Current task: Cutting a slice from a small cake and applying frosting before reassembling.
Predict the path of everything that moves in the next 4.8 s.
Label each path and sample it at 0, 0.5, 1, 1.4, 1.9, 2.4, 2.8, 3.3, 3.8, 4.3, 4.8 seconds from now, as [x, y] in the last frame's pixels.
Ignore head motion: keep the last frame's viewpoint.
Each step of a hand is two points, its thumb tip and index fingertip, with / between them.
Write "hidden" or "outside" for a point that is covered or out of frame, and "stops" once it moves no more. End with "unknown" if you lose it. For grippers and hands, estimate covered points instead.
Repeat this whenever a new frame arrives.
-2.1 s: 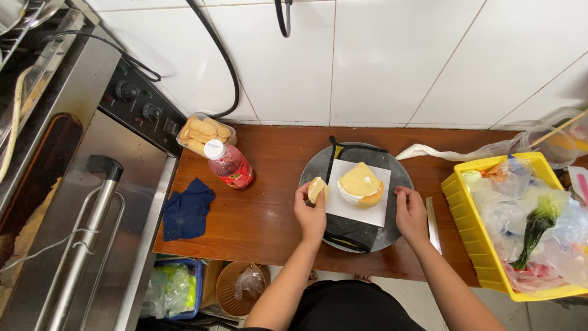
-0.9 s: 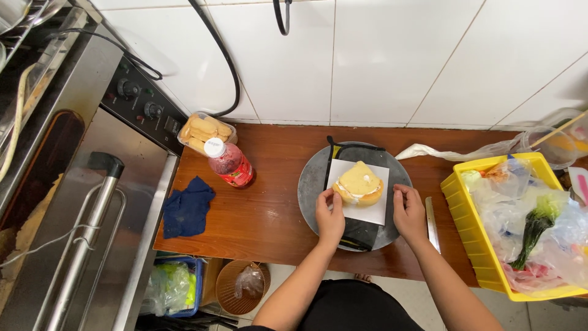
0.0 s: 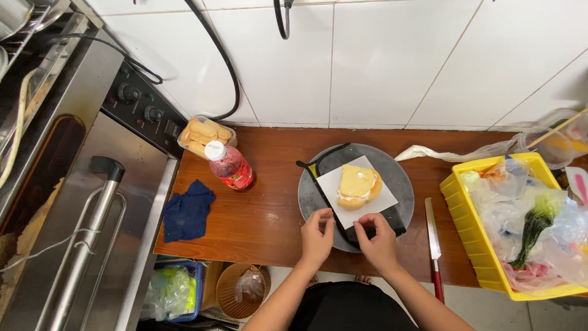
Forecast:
small sponge cake slice: [350, 202] [350, 202] [350, 202] [350, 202] [350, 202] [369, 201] [371, 198] stops
left hand: [331, 220]/[331, 211] [338, 215]/[336, 208] [350, 232]/[352, 218] [351, 234]/[351, 218] [351, 232]/[351, 217] [354, 203]/[353, 192] [355, 204]/[354, 193] [354, 205]/[361, 195] [357, 206]/[358, 195] [356, 205]/[359, 195] [339, 214]/[328, 194]
right hand: [357, 222]/[362, 220] [352, 212]/[360, 212] [356, 212]/[364, 212] [363, 213]/[370, 210] [363, 212]/[371, 210] [369, 208]/[374, 200] [365, 206]/[370, 200] [366, 209]/[369, 196] [372, 202]/[376, 187] [369, 202]/[372, 186] [367, 208]/[371, 190]

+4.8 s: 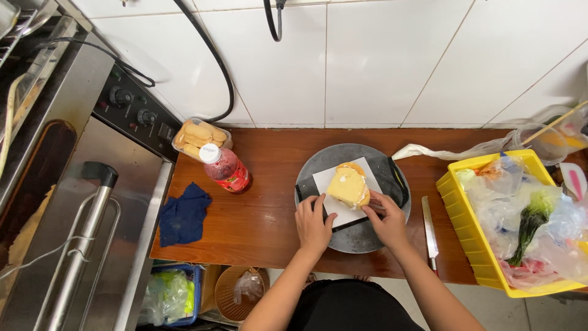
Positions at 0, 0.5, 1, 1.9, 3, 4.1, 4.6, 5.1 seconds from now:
small sponge cake slice: [364, 199] [357, 203] [348, 202] [341, 197] stops
left hand: [335, 215]/[323, 195] [321, 203]/[313, 187] [350, 214]/[340, 202] [347, 209]/[332, 189] [351, 198]/[336, 184] [345, 203]/[335, 189] [345, 203]/[331, 188] [347, 203]/[330, 184]
right hand: [363, 208]/[366, 190] [370, 209]/[369, 197] [377, 201]/[383, 187] [362, 209]/[382, 175] [359, 197]/[373, 177] [359, 205]/[373, 178] stops

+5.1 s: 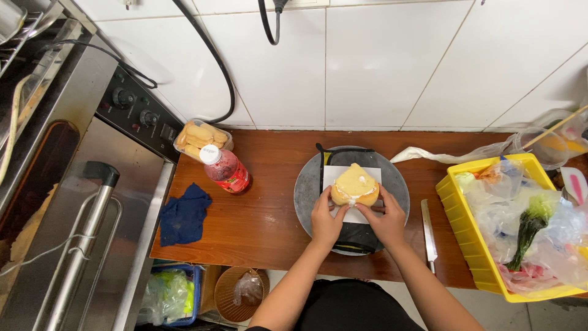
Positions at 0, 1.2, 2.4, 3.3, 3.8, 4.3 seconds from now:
long knife with red handle: [430, 242] [423, 234] [378, 230] [382, 232] [389, 224] [374, 223]
left hand: [347, 206]/[330, 186] [362, 206]/[329, 185] [361, 207]/[356, 192] [360, 205]/[355, 192] [337, 199]/[327, 187] [355, 210]/[347, 192]
right hand: [358, 204]/[376, 182] [417, 260]/[424, 250] [384, 263]/[393, 264] [390, 263]/[398, 261] [384, 254]/[390, 249] [377, 257]/[383, 252]

